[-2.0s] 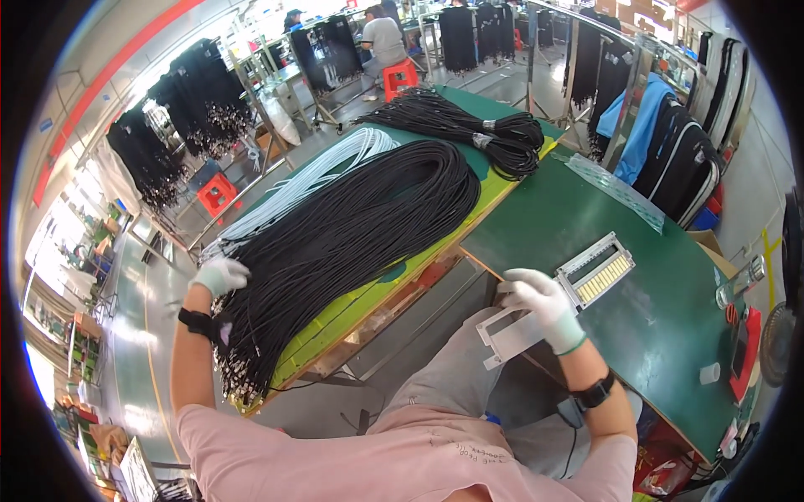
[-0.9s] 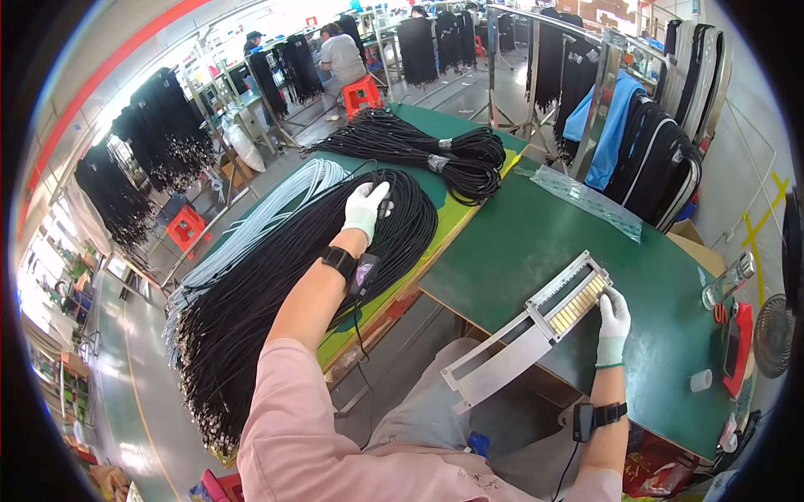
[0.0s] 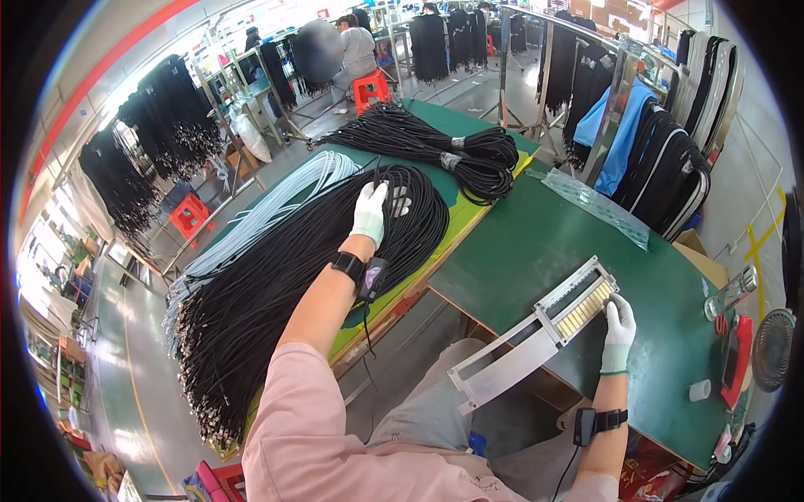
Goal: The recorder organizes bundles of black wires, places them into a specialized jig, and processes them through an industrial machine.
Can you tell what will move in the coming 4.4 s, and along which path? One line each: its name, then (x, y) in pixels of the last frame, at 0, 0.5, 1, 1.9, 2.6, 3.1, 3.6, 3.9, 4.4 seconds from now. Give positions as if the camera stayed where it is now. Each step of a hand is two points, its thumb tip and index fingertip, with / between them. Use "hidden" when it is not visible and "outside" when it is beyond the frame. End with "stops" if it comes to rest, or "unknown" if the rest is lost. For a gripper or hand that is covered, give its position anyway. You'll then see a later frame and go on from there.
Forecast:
looped bundle of black wires: hidden hidden (315, 243) (270, 263) (274, 259) (268, 252) (245, 234) (284, 308) (269, 295)
left hand: (383, 184)/(387, 182) (385, 183)/(389, 182) (399, 189)/(395, 186) (387, 253)/(378, 236) (320, 243)/(310, 212) (228, 273)/(225, 257) (181, 246)/(177, 229) (198, 274)/(206, 257) (169, 254)/(168, 229)
right hand: (611, 305)/(611, 294) (611, 305)/(610, 294) (610, 305)/(610, 294) (490, 274)/(470, 269) (370, 234)/(370, 252) (561, 160)/(527, 178) (609, 195)/(581, 206) (590, 241)/(568, 254) (609, 267)/(588, 274)

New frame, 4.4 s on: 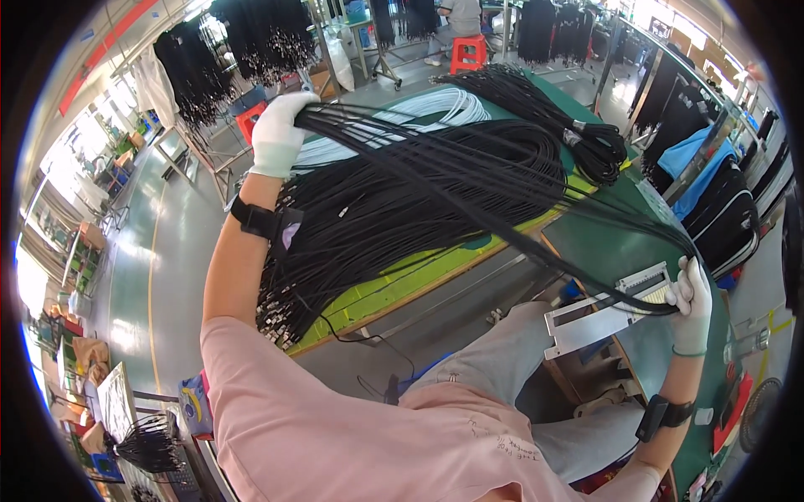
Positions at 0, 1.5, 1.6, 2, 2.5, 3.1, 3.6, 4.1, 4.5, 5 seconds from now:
looped bundle of black wires: (471, 178) (663, 383) (662, 382) (666, 398) (666, 376) (681, 403) stops
left hand: (295, 122)/(309, 94) (638, 287)/(645, 283) (638, 287)/(645, 284) (644, 311)/(652, 308) (634, 294)/(651, 285) (621, 419)/(638, 411) (575, 453)/(586, 451) (657, 467)/(663, 460) (681, 493)/(690, 487) (707, 484)/(714, 474)
right hand: (695, 259)/(680, 259) (703, 448)/(708, 465) (705, 444)/(711, 460) (641, 372)/(671, 357) outside outside outside outside stops

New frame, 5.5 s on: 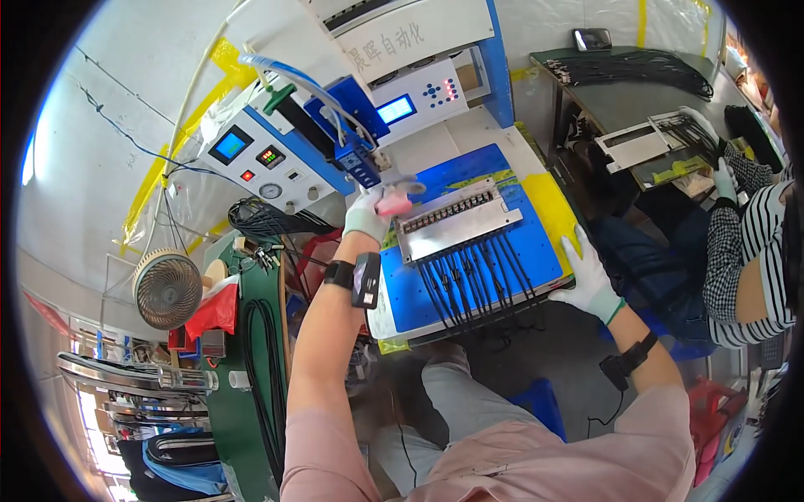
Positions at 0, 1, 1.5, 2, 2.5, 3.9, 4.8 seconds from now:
pink and white wiping cloth: (396, 198) (396, 248) (401, 253) (352, 237) (366, 219) (365, 220) (357, 349)
left hand: (377, 189)/(376, 180) (391, 254)/(400, 244) (385, 252)/(387, 248) (335, 233)/(341, 223) (343, 216)/(350, 208) (345, 219)/(351, 211) (335, 359)/(343, 344)
right hand: (558, 297)/(566, 237) (562, 278)/(561, 237) (561, 279)/(561, 236) (539, 267)/(537, 241) (539, 270)/(537, 245) (535, 273)/(531, 246) (584, 264)/(579, 228)

